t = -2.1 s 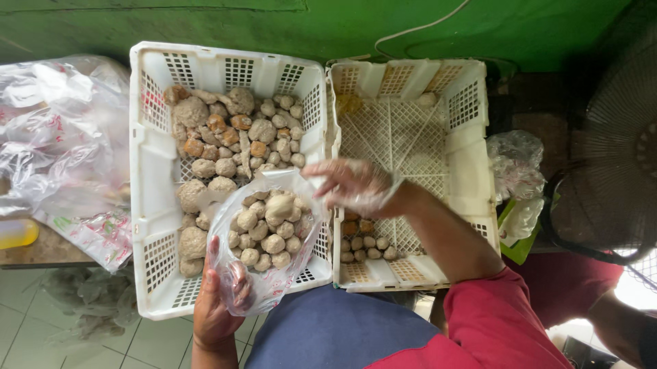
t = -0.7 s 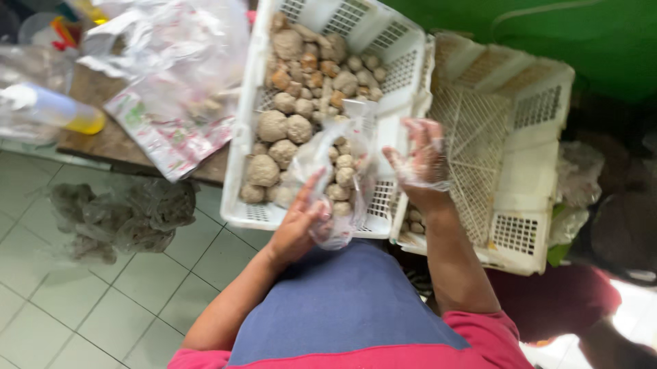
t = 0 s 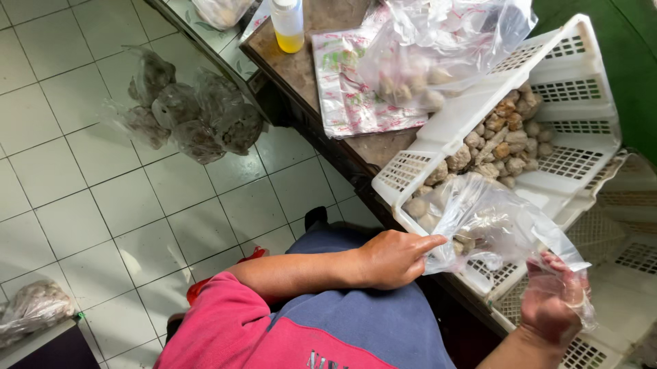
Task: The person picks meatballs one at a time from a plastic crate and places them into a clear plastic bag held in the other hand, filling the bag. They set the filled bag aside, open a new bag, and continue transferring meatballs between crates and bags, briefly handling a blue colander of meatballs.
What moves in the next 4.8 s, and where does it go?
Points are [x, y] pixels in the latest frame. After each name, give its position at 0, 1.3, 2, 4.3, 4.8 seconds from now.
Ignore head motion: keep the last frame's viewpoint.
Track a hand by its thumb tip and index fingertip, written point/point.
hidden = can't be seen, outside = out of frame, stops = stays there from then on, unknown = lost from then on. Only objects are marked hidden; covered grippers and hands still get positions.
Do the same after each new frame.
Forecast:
clear plastic meatball bag: [493, 225] [473, 216] [628, 245] [272, 162] [235, 151]
left hand: [420, 260]/[445, 236] [571, 288]/[583, 274] outside [259, 160]/[265, 166] [217, 138]/[223, 143]
right hand: [568, 267]/[562, 264] [473, 271]/[491, 253] [490, 263]/[503, 264] unknown

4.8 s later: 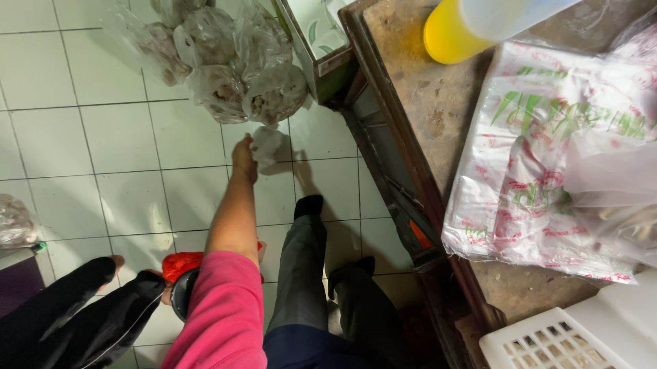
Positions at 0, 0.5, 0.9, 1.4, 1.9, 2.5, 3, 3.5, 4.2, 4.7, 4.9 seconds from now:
clear plastic meatball bag: [269, 147] [253, 153] stops
small crumpled clear plastic bag: outside outside outside outside hidden [290, 216] [315, 194] [314, 137] hidden hidden hidden
white plastic crate of meatballs: [585, 338] [585, 338] [585, 338] [585, 338] [585, 338] [585, 338] [585, 338] [585, 338] [585, 338] outside outside
left hand: [250, 119]/[257, 125] [312, 222]/[309, 215] outside outside unknown

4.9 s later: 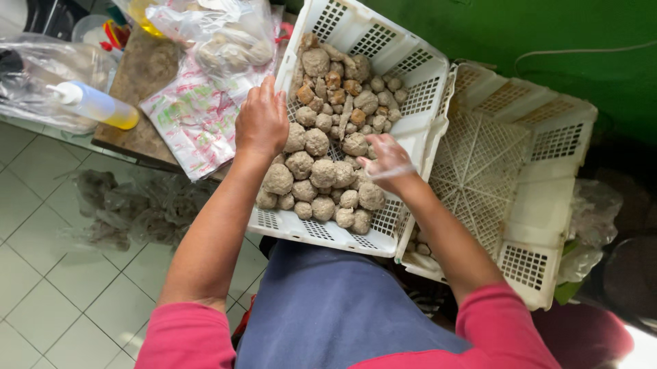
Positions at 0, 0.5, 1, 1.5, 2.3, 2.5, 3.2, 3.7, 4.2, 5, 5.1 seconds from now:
left hand: [284, 93]/[271, 78] [281, 88]/[275, 91] [285, 87]/[279, 92] [286, 88]/[282, 92] [286, 88]/[281, 92] [286, 91]/[282, 95] [284, 93]/[279, 94] [283, 88]/[279, 92] [283, 89]/[279, 96] [261, 129]/[264, 128] [248, 158]/[246, 148]
right hand: [360, 162]/[370, 141] [310, 153]/[317, 126] [319, 146]/[332, 129] [315, 167]/[320, 152] [296, 150]/[299, 126] [347, 147]/[350, 131] [367, 200]/[363, 191] [298, 117]/[302, 98] [367, 170]/[369, 157] [393, 212]/[403, 197] [389, 219]/[400, 206]

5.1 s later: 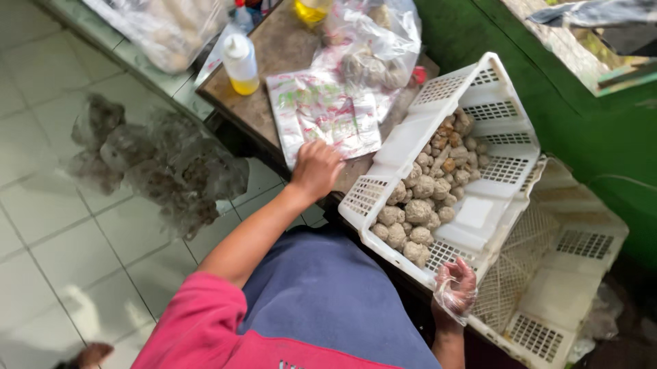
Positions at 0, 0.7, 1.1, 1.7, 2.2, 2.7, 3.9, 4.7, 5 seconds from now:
thin plastic bag with red print: hidden hidden hidden hidden [321, 114] [321, 114] [330, 115] [415, 252] [461, 315]
left hand: [342, 166]/[342, 156] [333, 151]/[330, 150] [319, 155]/[323, 155] [326, 169]/[331, 153] [322, 150]/[321, 149] [329, 143]/[318, 141] [342, 136]/[341, 132] [395, 312]/[424, 271] [369, 292]/[398, 278]
right hand: [445, 266]/[460, 258] [450, 271]/[461, 269] [451, 273]/[461, 272] [445, 275]/[454, 272] [430, 264]/[439, 260] [427, 263]/[435, 258] [431, 263]/[439, 259] [427, 282]/[441, 278] [524, 353]/[518, 333]

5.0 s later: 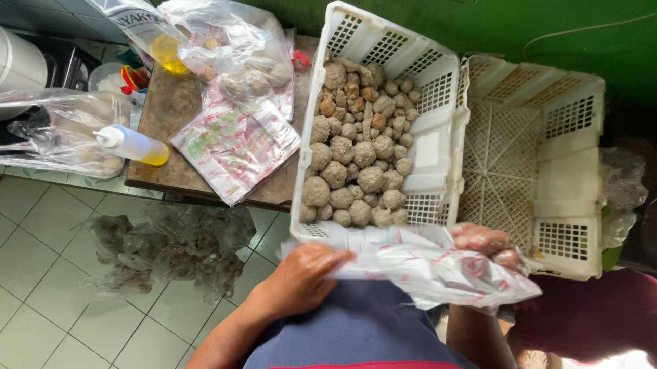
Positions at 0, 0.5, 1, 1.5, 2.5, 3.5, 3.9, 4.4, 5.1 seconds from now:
thin plastic bag with red print: [416, 264] [444, 231] [425, 261] [274, 314] [306, 297] [293, 306] [228, 282] [149, 225] [129, 192]
squeeze bottle of yellow oil: [133, 145] [133, 145] [133, 145] [133, 145] [133, 145] [133, 145] [133, 145] [133, 145] [239, 194]
left hand: [335, 282]/[354, 256] [342, 255]/[390, 225] [378, 276]/[385, 273] [298, 306]/[304, 311] [310, 313]/[306, 315] [286, 305]/[281, 273] [211, 248]/[211, 248] [156, 153]/[89, 151] [266, 210]/[234, 181]
right hand: [506, 269]/[490, 253] [507, 221]/[501, 212] [490, 255]/[490, 245] [375, 289]/[386, 265] [349, 258]/[349, 254] [332, 270]/[330, 263] [406, 217]/[411, 212] [395, 222]/[401, 215] [313, 251]/[326, 202]

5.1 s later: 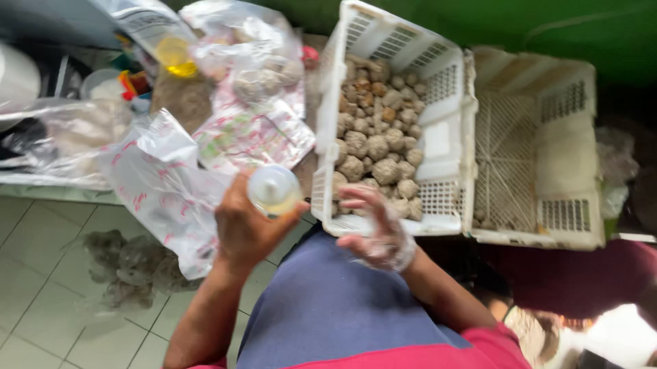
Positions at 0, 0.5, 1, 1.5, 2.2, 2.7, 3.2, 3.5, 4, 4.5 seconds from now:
thin plastic bag with red print: [169, 195] [263, 206] [258, 233] [268, 239] [273, 225] [250, 230] [198, 263] [171, 282] [218, 238] [260, 219]
squeeze bottle of yellow oil: [274, 192] [414, 194] [399, 168] [434, 177] [430, 178] [414, 126] [181, 135] [161, 149] [166, 168] [166, 168]
left hand: [300, 206]/[267, 180] [334, 251]/[312, 214] [298, 257]/[282, 243] [299, 261]/[289, 246] [311, 236]/[304, 226] [269, 247]/[263, 238] [231, 279]/[222, 267] [208, 288]/[207, 284] [247, 255]/[250, 246] [293, 227]/[290, 196]
right hand: [347, 243]/[357, 194] [401, 216]/[405, 186] [408, 175]/[412, 154] [437, 170]/[447, 180] [442, 185]/[444, 160] [387, 145]/[400, 109] [150, 157]/[158, 114] [120, 173]/[121, 124] [319, 138]/[325, 109] [369, 174]/[371, 149]

